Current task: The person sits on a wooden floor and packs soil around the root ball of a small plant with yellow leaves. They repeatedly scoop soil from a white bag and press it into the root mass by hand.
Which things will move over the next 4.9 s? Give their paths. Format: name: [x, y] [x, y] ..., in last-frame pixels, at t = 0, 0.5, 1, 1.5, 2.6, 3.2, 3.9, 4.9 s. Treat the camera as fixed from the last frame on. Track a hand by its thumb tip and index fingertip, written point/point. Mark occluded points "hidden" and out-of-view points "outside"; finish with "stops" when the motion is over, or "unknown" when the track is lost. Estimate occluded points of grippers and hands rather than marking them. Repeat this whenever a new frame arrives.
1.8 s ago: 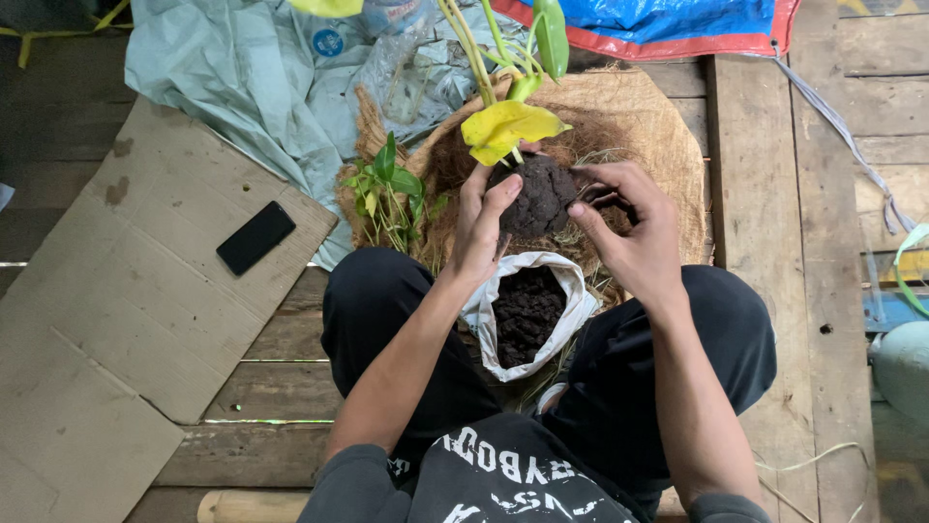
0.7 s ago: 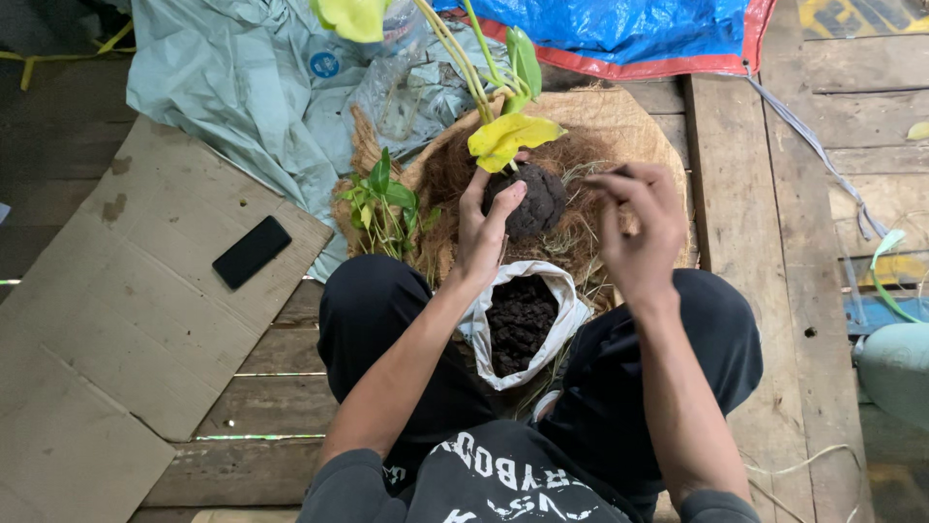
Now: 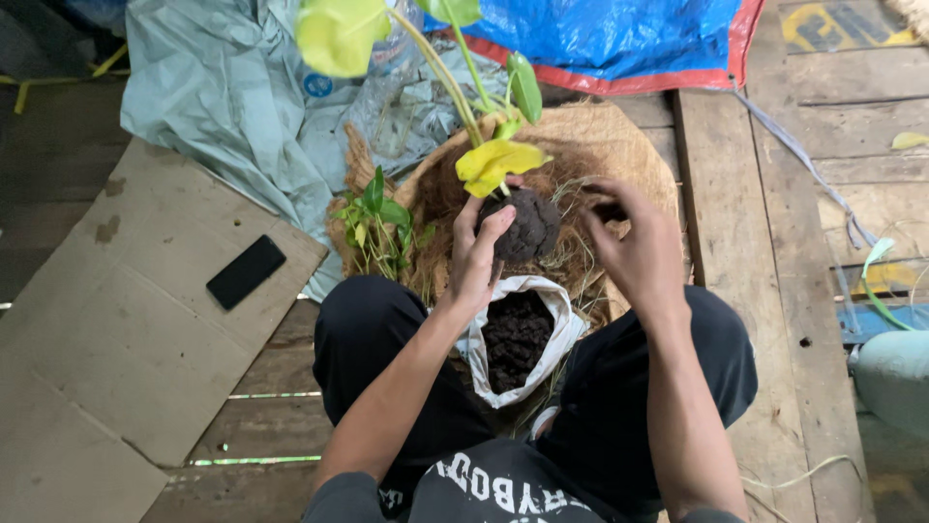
left hand: [506, 214]/[515, 185] [509, 209]/[513, 185] [509, 213]/[517, 189] [525, 217]/[523, 185] [489, 209]/[519, 195] [472, 202]/[492, 192] [486, 198]/[505, 192] [482, 197]/[499, 190]
right hand: [581, 212]/[592, 184] [565, 213]/[551, 198] [562, 216]/[554, 199] [564, 216]/[556, 198] [614, 176]/[607, 169] [620, 179]/[619, 164] [617, 181]/[628, 172] [607, 184]/[642, 147]

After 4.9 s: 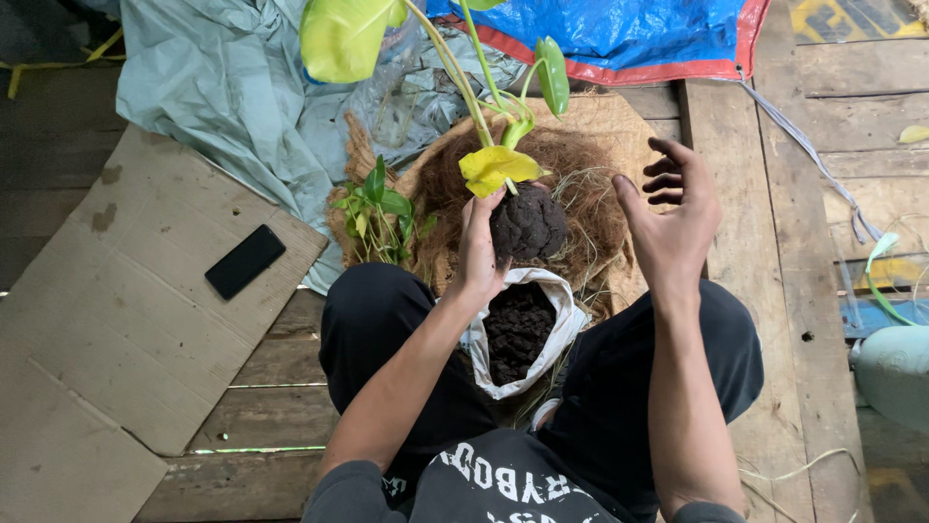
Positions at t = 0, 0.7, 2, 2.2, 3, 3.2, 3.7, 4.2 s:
yellow-leaved plant with soil root ball: [528, 222] [528, 223] [549, 218] [560, 218] [559, 215] [554, 226] [566, 211] [543, 192]
left hand: [486, 192]/[503, 185] [491, 189]/[516, 184] [510, 197]/[510, 146] [510, 212]/[507, 145] [512, 184]/[525, 152] [515, 187]/[538, 151] [522, 171]/[550, 162] [490, 159]/[521, 145]
right hand: [618, 180]/[654, 142] [598, 193]/[608, 149] [589, 186]/[559, 170] [605, 184]/[567, 171] [598, 173]/[556, 170] [590, 191]/[555, 181] [650, 187]/[627, 138] [569, 189]/[574, 148]

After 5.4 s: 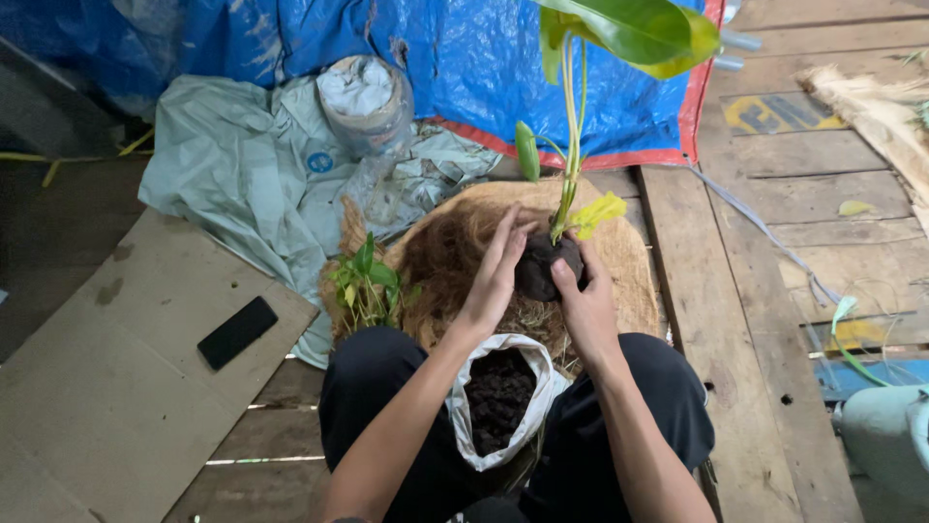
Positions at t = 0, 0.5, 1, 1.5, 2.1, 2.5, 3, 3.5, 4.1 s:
yellow-leaved plant with soil root ball: [549, 266] [494, 265] [469, 273] [461, 273] [468, 282] [490, 284] stops
white bag of soil: [501, 398] [501, 398] [507, 380] [511, 373] [510, 355] [527, 343] [529, 349] [519, 349] [519, 349]
left hand: [520, 228]/[521, 198] [462, 234]/[486, 231] [431, 248]/[456, 241] [420, 252]/[457, 242] [423, 254]/[461, 246] [447, 257]/[477, 246] [450, 258]/[480, 249] stops
right hand: [552, 262]/[565, 232] [502, 270]/[518, 214] [506, 349]/[508, 329] [510, 302]/[513, 316] [510, 309]/[532, 294] [568, 314]/[591, 326] [560, 334]/[588, 329] [527, 359]/[525, 339] [529, 366]/[523, 345]

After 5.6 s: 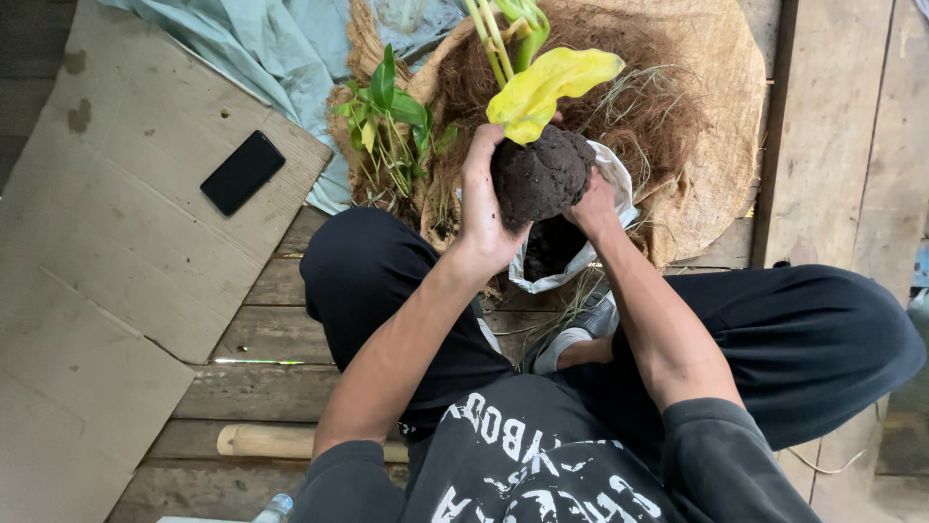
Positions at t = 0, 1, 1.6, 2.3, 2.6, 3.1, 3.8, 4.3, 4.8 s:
yellow-leaved plant with soil root ball: [541, 173] [564, 169] [562, 161] [556, 149] [556, 153] [538, 147] stops
left hand: [500, 126]/[548, 112] [521, 115]/[575, 113] [521, 112]/[570, 109] [514, 106]/[555, 106] [517, 106]/[570, 105] [491, 105]/[548, 96] stops
right hand: [553, 189]/[561, 158] [562, 176]/[571, 149] [580, 188]/[598, 156] [585, 185]/[580, 175] [584, 184]/[580, 174] [581, 184]/[584, 172] [585, 181]/[581, 171] [575, 194]/[576, 177] [576, 190]/[576, 185]

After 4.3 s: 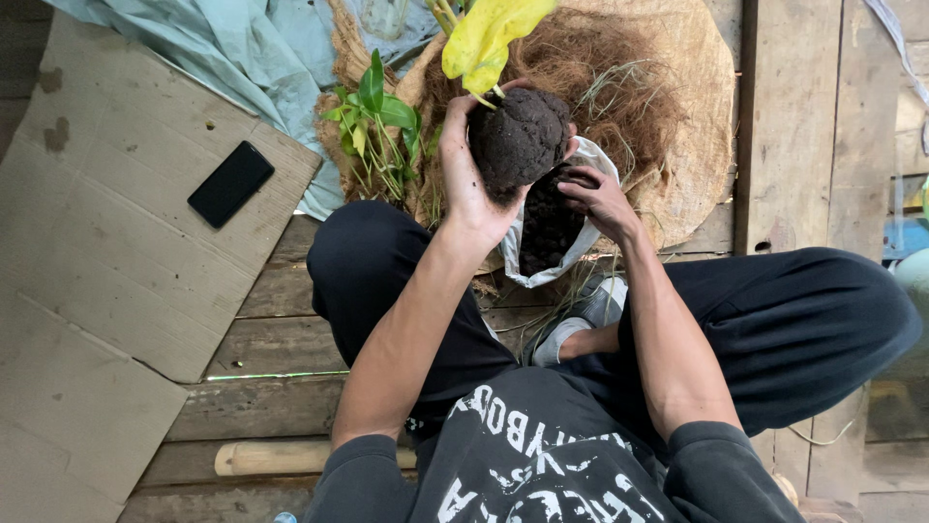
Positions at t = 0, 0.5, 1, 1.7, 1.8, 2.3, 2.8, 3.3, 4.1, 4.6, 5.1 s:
yellow-leaved plant with soil root ball: [518, 137] [519, 135] [521, 133] [521, 139] [519, 138] [519, 138] [520, 137] [519, 139] [525, 141] [544, 137] [547, 141]
left hand: [472, 93]/[527, 82] [474, 92]/[527, 83] [476, 91]/[529, 81] [474, 95]/[528, 87] [470, 96]/[527, 89] [472, 95]/[524, 88] [474, 96]/[526, 87] [473, 97]/[526, 93] [480, 100]/[532, 98] [499, 92]/[538, 92] [503, 95]/[546, 94]
right hand: [562, 188]/[562, 172] [563, 184]/[563, 179] [560, 186]/[559, 182] [575, 166]/[568, 164] [573, 168]/[571, 167] [566, 173]/[569, 158] [561, 168]/[565, 160] [569, 165]/[575, 148] [577, 148]/[582, 140] [566, 154]/[577, 130] [582, 176]/[589, 145]

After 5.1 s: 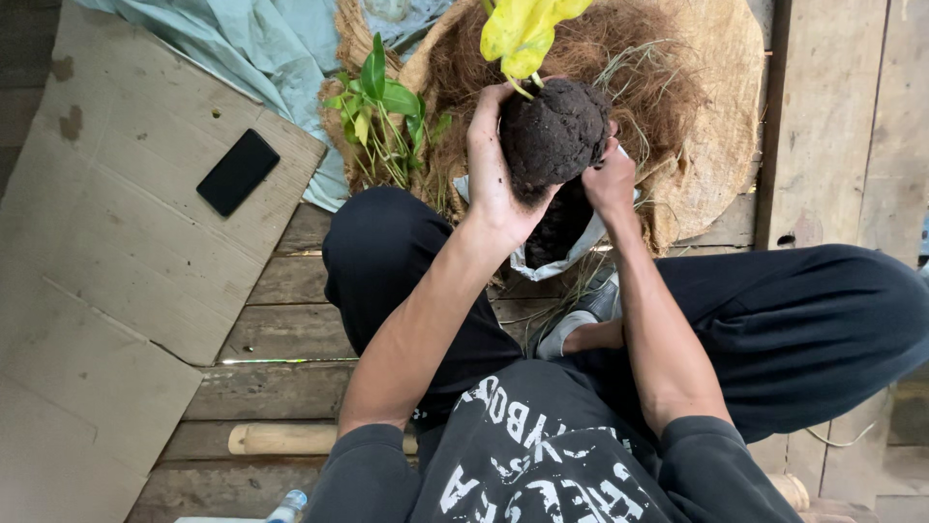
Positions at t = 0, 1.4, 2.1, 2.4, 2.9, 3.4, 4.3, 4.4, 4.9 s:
yellow-leaved plant with soil root ball: [553, 131] [555, 116] [492, 86] [506, 79] [496, 101] [509, 107] stops
handful of dark soil: hidden [716, 136] [619, 102] outside [656, 99] [638, 74] [561, 118] stops
left hand: [507, 84]/[552, 82] [508, 64]/[569, 65] [423, 38]/[478, 23] [426, 38]/[486, 22] [436, 41]/[501, 33] [449, 58]/[510, 39] [447, 58]/[497, 46] stops
right hand: [593, 166]/[600, 134] [745, 146]/[722, 110] [643, 94]/[627, 66] outside [657, 96]/[653, 65] [658, 92]/[647, 50] [559, 155]/[576, 107] [562, 148]/[574, 111] [561, 148]/[574, 107]

